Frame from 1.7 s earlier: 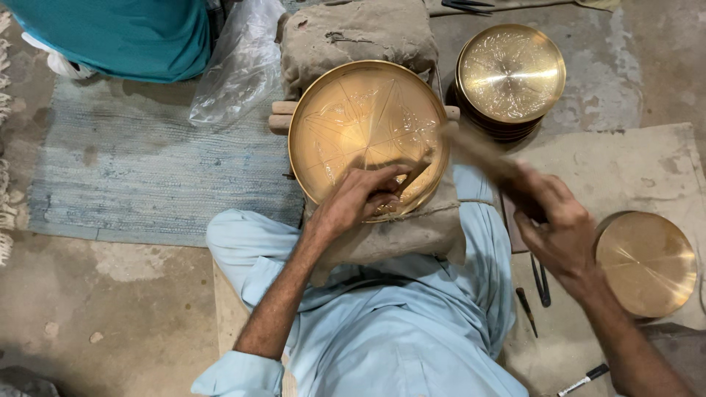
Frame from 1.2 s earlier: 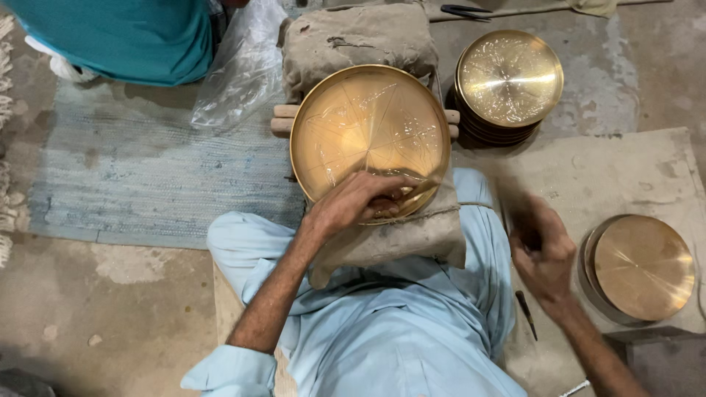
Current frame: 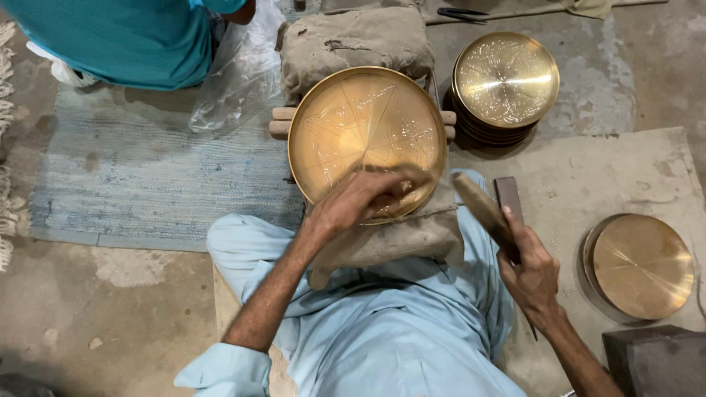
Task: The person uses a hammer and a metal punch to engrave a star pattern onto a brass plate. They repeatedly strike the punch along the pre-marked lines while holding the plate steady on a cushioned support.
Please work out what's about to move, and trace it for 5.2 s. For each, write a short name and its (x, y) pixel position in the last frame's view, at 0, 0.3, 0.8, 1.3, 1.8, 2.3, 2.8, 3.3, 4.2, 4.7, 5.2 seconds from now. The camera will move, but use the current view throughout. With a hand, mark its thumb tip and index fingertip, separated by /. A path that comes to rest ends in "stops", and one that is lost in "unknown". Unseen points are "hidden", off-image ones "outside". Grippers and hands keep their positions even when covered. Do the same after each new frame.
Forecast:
wooden mallet stick: (499, 229) (500, 216) (512, 180) (506, 154) (494, 141) (490, 152) (452, 128) (498, 143) (510, 164) (513, 169) (519, 181)
metal punch: (410, 187) (408, 180) (408, 177) (392, 169) (386, 167) (336, 153) (313, 172) (380, 158) (401, 164) (407, 164) (408, 170)
left hand: (395, 198)/(416, 179) (393, 201)/(406, 170) (392, 200)/(406, 166) (386, 196)/(389, 160) (389, 195)/(383, 161) (354, 169)/(339, 141) (331, 193)/(309, 163) (386, 186)/(376, 147) (395, 186)/(400, 150) (396, 187)/(404, 154) (395, 193)/(406, 158)
right hand: (506, 249)/(509, 208) (504, 239)/(504, 196) (510, 206)/(509, 163) (500, 184)/(493, 133) (504, 170)/(487, 119) (480, 178)/(493, 136) (437, 157)/(454, 125) (441, 179)/(457, 162) (508, 192)/(514, 138) (514, 192)/(513, 141) (514, 203)/(521, 151)

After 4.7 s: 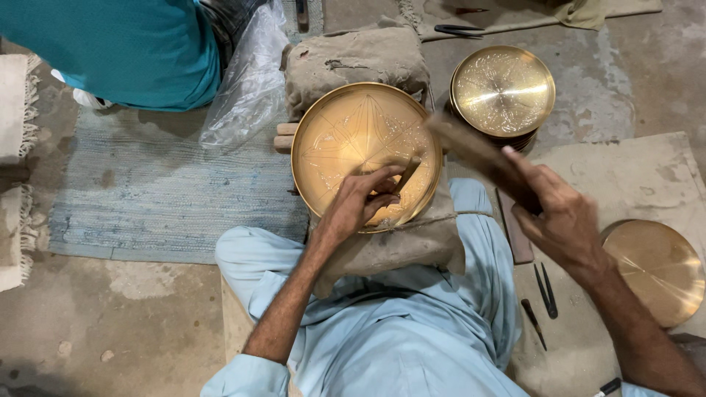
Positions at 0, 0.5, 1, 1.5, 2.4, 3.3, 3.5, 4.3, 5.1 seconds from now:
wooden mallet stick: (510, 179) (516, 190) (507, 200) (515, 208) (502, 226) (490, 153) (482, 144) (458, 130) (443, 125)
metal punch: (405, 176) (406, 182) (410, 185) (408, 186) (408, 187) (384, 175) (374, 174) (354, 182) (365, 176)
left hand: (396, 199)/(401, 167) (395, 205)/(404, 170) (395, 204)/(408, 174) (393, 205)/(408, 175) (391, 204)/(410, 177) (380, 196)/(380, 162) (375, 195)/(369, 161) (372, 195)/(348, 172) (377, 193)/(362, 168)
right hand: (512, 200)/(508, 151) (513, 212)/(515, 160) (509, 221)/(511, 175) (514, 233)/(521, 186) (507, 244)/(503, 200) (495, 177)/(480, 128) (485, 156)/(449, 121) (448, 142)/(414, 120) (448, 144)/(421, 107)

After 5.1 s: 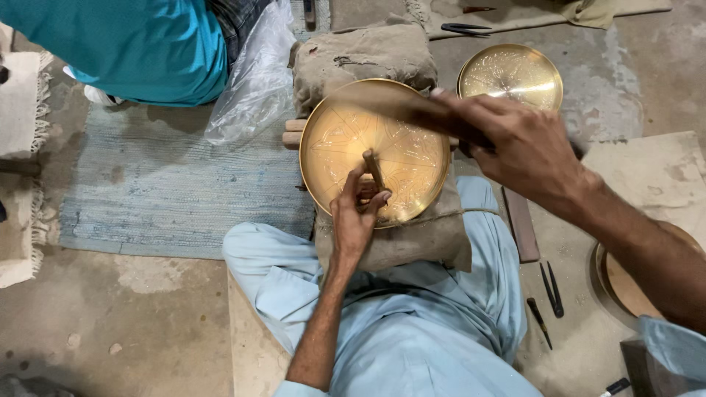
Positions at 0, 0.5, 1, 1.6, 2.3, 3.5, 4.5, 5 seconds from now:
wooden mallet stick: (458, 124) (484, 148) (472, 115) (525, 166) (527, 258) (544, 212) (529, 208) (521, 221)
metal punch: (376, 174) (359, 165) (361, 166) (432, 184) (444, 206) (434, 186) stops
left hand: (388, 192)/(373, 166) (374, 184)/(361, 156) (375, 195)/(360, 160) (421, 202)/(436, 172) (422, 213)/(448, 197) (413, 202)/(437, 174) (415, 201)/(429, 168) (413, 204)/(431, 172)
right hand: (462, 143)/(436, 106) (489, 176)/(488, 138) (452, 150)/(466, 120) (470, 215)/(481, 204) (523, 272)/(547, 233) (536, 230)/(552, 181) (532, 222)/(531, 174) (517, 241)/(521, 192)

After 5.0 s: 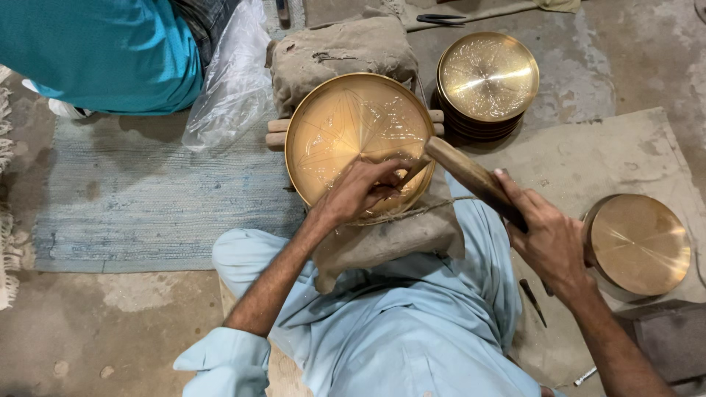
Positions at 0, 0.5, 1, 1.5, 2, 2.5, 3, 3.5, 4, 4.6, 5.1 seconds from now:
wooden mallet stick: (504, 202) (498, 222) (504, 230) (496, 248) (496, 263) (511, 235) (516, 197) (513, 200) (505, 209) (516, 212) (502, 197)
metal punch: (410, 174) (413, 179) (418, 199) (421, 210) (420, 216) (402, 170) (402, 174) (404, 181) (403, 182) (405, 189) (379, 173)
left hand: (397, 195)/(412, 161) (400, 196)/(417, 166) (402, 210)/(422, 187) (403, 217)/(424, 202) (394, 213)/(421, 205) (390, 198)/(399, 164) (391, 198)/(400, 166) (390, 204)/(400, 171) (387, 202)/(398, 173) (378, 206)/(400, 180) (373, 198)/(377, 163)
right hand: (502, 222)/(502, 173) (503, 244)/(499, 197) (511, 250)/(512, 207) (499, 264)/(507, 236) (497, 268)/(500, 245) (497, 254)/(515, 220) (503, 224)/(518, 170) (500, 223)/(508, 169) (509, 230)/(516, 180) (505, 230)/(512, 182) (498, 218)/(498, 169)

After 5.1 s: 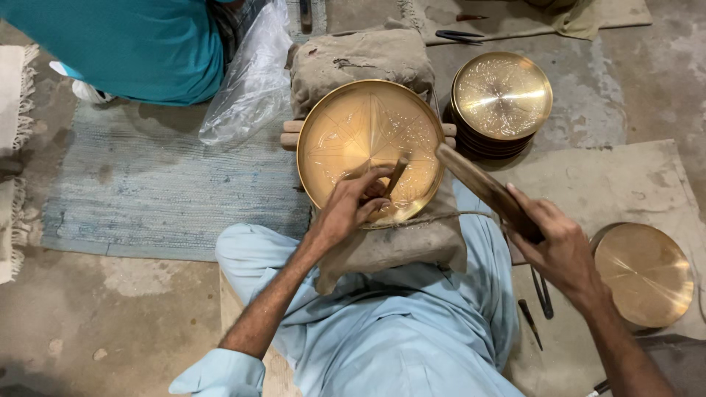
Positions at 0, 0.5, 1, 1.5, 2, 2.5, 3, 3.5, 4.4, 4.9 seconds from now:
wooden mallet stick: (513, 212) (492, 155) (450, 118) (455, 124) (455, 114) (477, 129) (505, 178) (506, 224) (514, 248) (502, 252)
metal punch: (395, 178) (386, 173) (359, 179) (351, 182) (353, 185) (365, 178) (408, 185) (415, 197) (416, 205) (416, 205)
left hand: (386, 201)/(394, 168) (381, 198)/(382, 166) (375, 196)/(356, 170) (372, 194)/(349, 179) (373, 194)/(349, 183) (379, 196)/(359, 168) (394, 203)/(410, 169) (387, 207)/(418, 187) (395, 212)/(421, 193) (393, 212)/(418, 193)
right hand: (507, 232)/(512, 184) (506, 187)/(488, 144) (456, 141)/(424, 104) (452, 131)/(408, 112) (434, 113)/(381, 114) (457, 140)/(421, 115) (510, 193)/(502, 151) (505, 240)/(515, 212) (489, 266)/(508, 234) (486, 268)/(500, 236)

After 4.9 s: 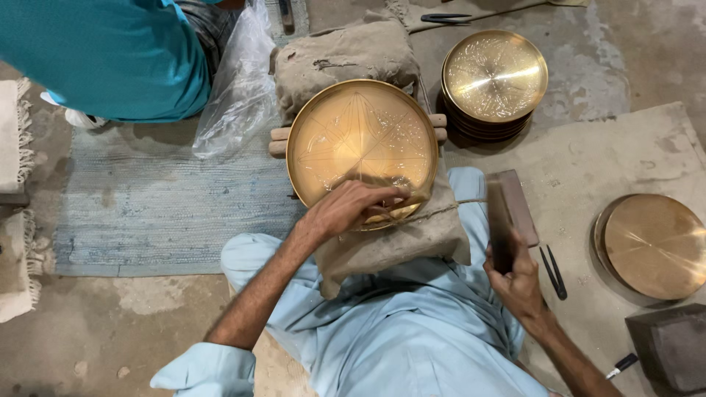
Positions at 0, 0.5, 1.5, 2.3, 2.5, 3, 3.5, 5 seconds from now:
wooden mallet stick: (502, 240) (497, 228) (487, 239) (487, 247) (494, 253) (490, 275) (485, 254) (442, 129)
metal punch: (407, 202) (401, 188) (402, 195) (406, 202) (405, 210) (405, 220) (356, 182) (334, 182)
left hand: (385, 211)/(408, 190) (375, 210)/(397, 178) (374, 211)/(397, 191) (378, 215)/(402, 193) (380, 215)/(403, 199) (375, 219)/(402, 210) (360, 201)/(354, 163) (354, 199)/(328, 172)
right hand: (488, 257)/(498, 224) (489, 239)/(495, 195) (487, 252)/(492, 221) (483, 272)/(491, 227) (480, 276)/(492, 236) (478, 283)/(494, 258) (482, 280)/(487, 238) (435, 173)/(428, 124)

